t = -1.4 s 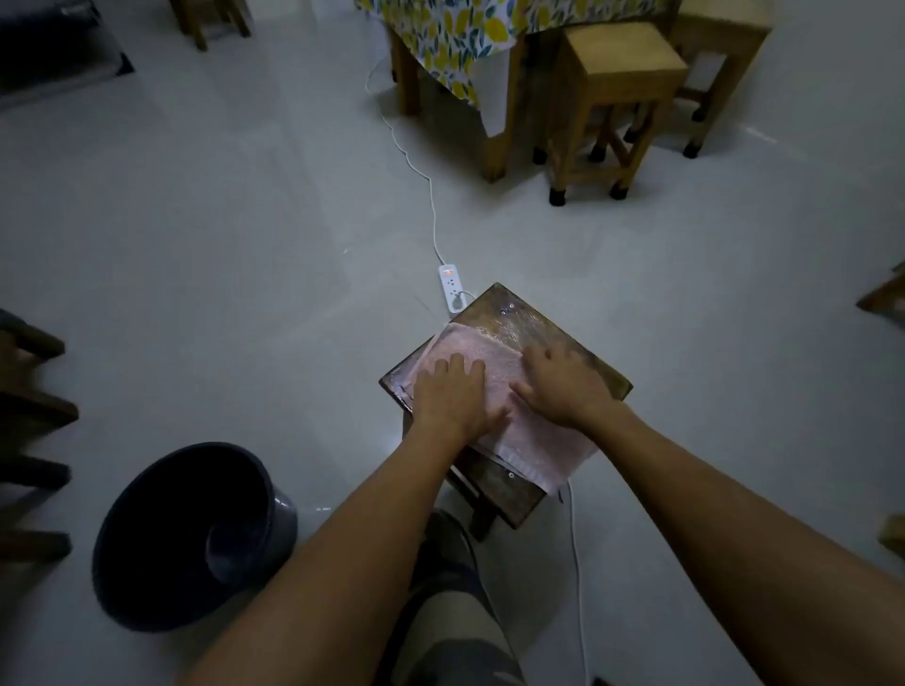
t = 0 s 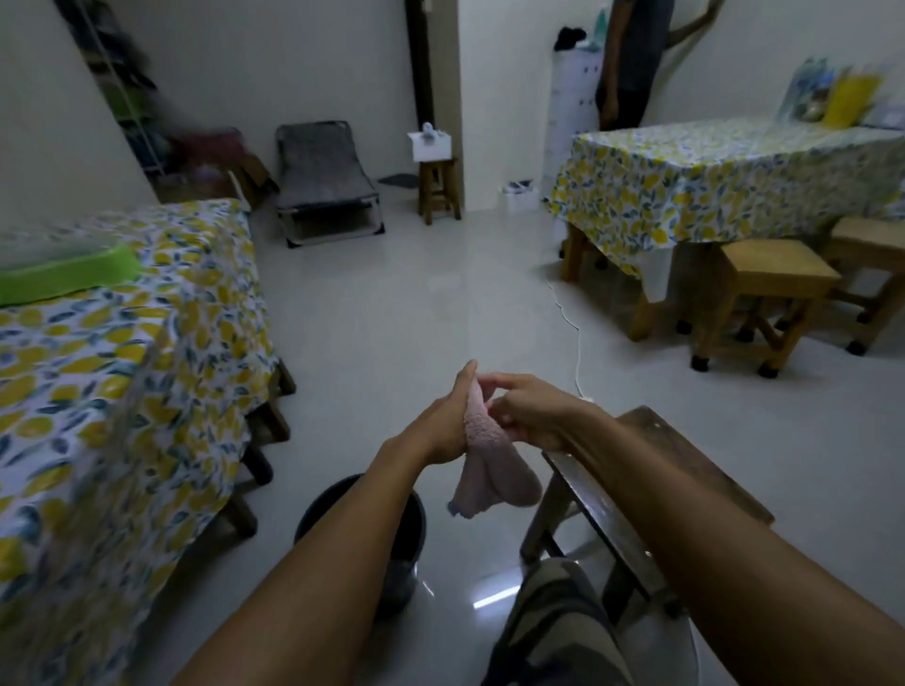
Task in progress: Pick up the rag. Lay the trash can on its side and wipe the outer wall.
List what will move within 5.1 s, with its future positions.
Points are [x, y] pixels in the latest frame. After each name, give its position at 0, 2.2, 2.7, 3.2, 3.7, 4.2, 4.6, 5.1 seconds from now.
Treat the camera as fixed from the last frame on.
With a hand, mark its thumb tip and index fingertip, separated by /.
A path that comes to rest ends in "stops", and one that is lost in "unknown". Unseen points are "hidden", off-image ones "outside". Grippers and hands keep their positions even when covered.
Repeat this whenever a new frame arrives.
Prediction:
pink rag: [489, 460] [440, 520] [423, 516] [409, 512] [370, 543] [374, 530] [391, 540] [370, 542]
black plastic trash can: [371, 545] [381, 513] [370, 540] [359, 544] [358, 545] [359, 548] [356, 550] [359, 544]
left hand: [503, 406]/[483, 354] [351, 496]/[349, 495] [330, 533]/[328, 528] [366, 561]/[330, 511] [363, 552]/[329, 519] [363, 560]/[328, 518] [363, 564]/[328, 519] [364, 542]/[332, 525]
right hand: [494, 418]/[465, 390] [457, 478]/[433, 497] unknown

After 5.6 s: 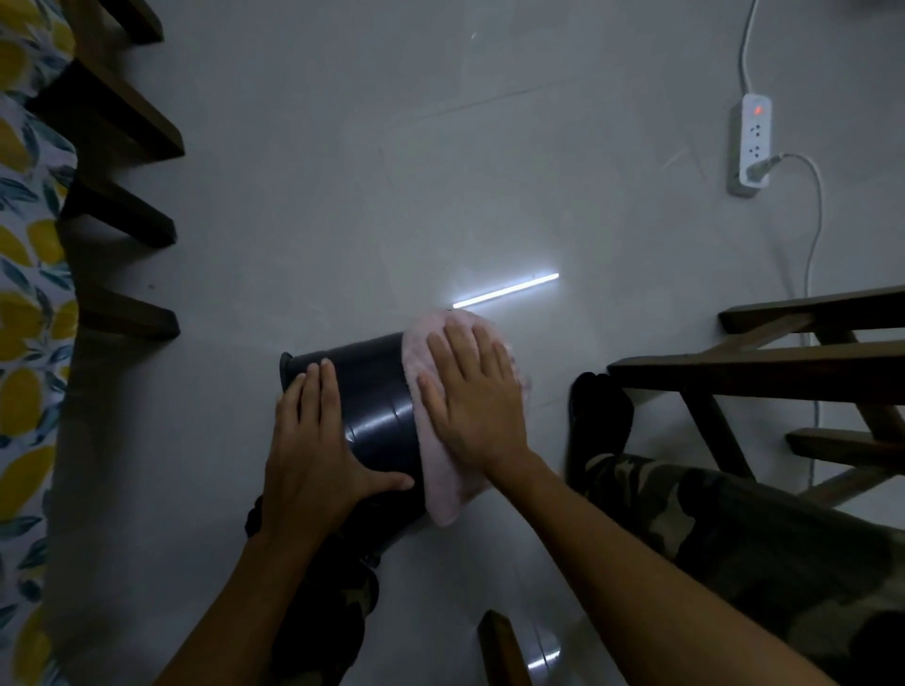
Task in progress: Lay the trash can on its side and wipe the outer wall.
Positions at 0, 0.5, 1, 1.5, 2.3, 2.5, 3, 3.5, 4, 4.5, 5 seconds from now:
pink rag: [460, 410] [420, 410] [463, 416] [493, 452] [528, 457] [498, 462] [454, 452] [459, 452] [441, 453] [472, 438] [477, 445]
black plastic trash can: [393, 436] [395, 429] [399, 421] [390, 465] [414, 477] [412, 481] [404, 498] [403, 493] [405, 494] [406, 497] [398, 498]
left hand: [415, 487]/[328, 370] [413, 473]/[330, 375] [412, 473]/[339, 368] [372, 439]/[305, 378] [436, 503]/[343, 409] [440, 502]/[346, 408] [440, 519]/[346, 429] [436, 512]/[329, 428] [444, 525]/[336, 443] [438, 519]/[341, 448] [437, 509]/[328, 432]
right hand: [428, 374]/[439, 335] [367, 411]/[359, 364] [464, 332]/[481, 318] [493, 446]/[525, 402] [543, 419]/[543, 387] [527, 433]/[516, 388] [428, 448]/[415, 406] [404, 396]/[409, 381] [369, 449]/[358, 416] [432, 476]/[433, 427] [414, 400]/[418, 378]

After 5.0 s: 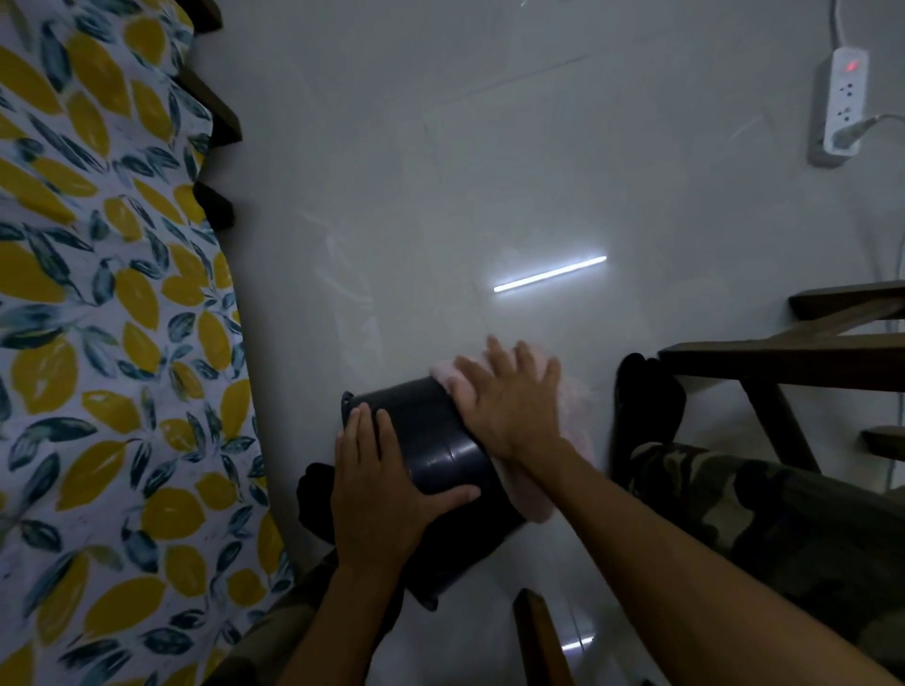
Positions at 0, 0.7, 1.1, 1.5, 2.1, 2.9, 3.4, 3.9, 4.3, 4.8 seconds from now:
pink rag: [520, 427] [528, 370] [567, 391] [495, 416] [501, 424] [501, 419] [514, 396] [479, 411] [506, 440] [512, 413]
black plastic trash can: [441, 474] [438, 373] [453, 398] [459, 444] [443, 447] [439, 437] [452, 411] [453, 435] [447, 455] [456, 440]
left hand: [480, 486]/[376, 407] [429, 388]/[355, 343] [417, 495]/[370, 464] [481, 515]/[395, 389] [477, 517]/[392, 392] [466, 524]/[390, 406] [483, 484]/[404, 398] [481, 486]/[401, 380] [488, 512]/[396, 408] [489, 478]/[418, 383]
right hand: [458, 380]/[462, 359] [562, 320]/[554, 324] [587, 378]/[596, 370] [493, 444]/[494, 410] [476, 379]/[488, 340] [468, 361]/[482, 344] [496, 411]/[517, 361] [471, 455]/[470, 398] [462, 352]/[478, 365] [448, 393]/[449, 360]

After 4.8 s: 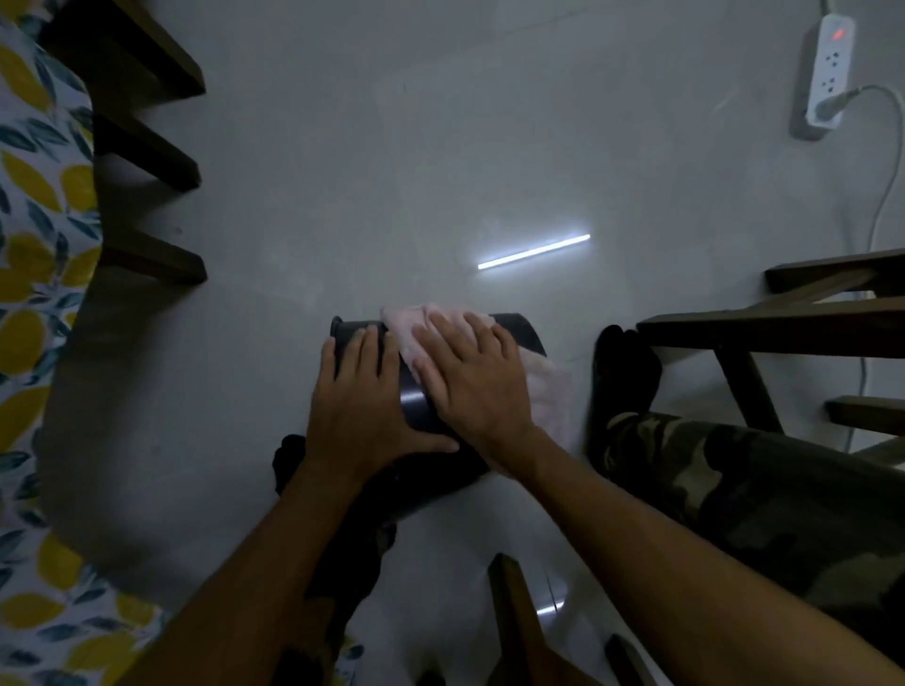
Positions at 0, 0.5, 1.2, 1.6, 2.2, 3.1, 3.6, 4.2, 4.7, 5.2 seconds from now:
pink rag: [488, 382] [478, 402] [475, 384] [473, 352] [503, 375] [518, 386] [525, 400] [476, 393] [509, 408] [531, 347]
black plastic trash can: [431, 407] [437, 425] [445, 393] [444, 363] [432, 392] [441, 399] [432, 407] [422, 402] [430, 387] [390, 322]
left hand: [463, 444]/[393, 351] [477, 499]/[401, 405] [459, 489]/[418, 430] [422, 341]/[387, 291] [457, 402]/[387, 355] [470, 419]/[370, 311] [473, 508]/[378, 440] [444, 455]/[337, 362] [436, 449]/[346, 340] [468, 432]/[484, 362]
right hand: [423, 361]/[425, 328] [437, 414]/[443, 367] [464, 439]/[477, 383] [461, 399]/[475, 343] [444, 284]/[457, 297] [512, 353]/[530, 329] [520, 416]/[529, 399] [421, 311]/[430, 305] [530, 315]/[534, 323] [553, 310]/[558, 312]

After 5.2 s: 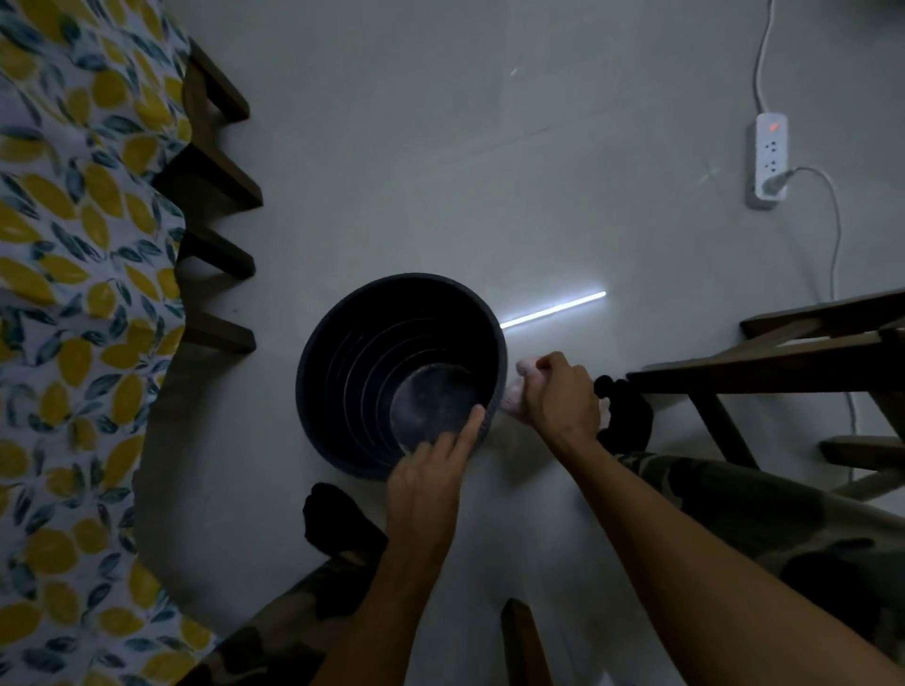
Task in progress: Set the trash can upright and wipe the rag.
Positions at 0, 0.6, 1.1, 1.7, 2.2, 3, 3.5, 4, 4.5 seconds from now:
pink rag: [518, 393] [555, 370] [509, 356] hidden hidden hidden hidden hidden outside
black plastic trash can: [402, 376] [413, 417] stops
left hand: [465, 465]/[474, 405] [513, 477]/[475, 416] [498, 187]/[502, 237] unknown
right hand: [532, 362]/[539, 363] [559, 348]/[569, 339] [501, 369]/[494, 217] unknown

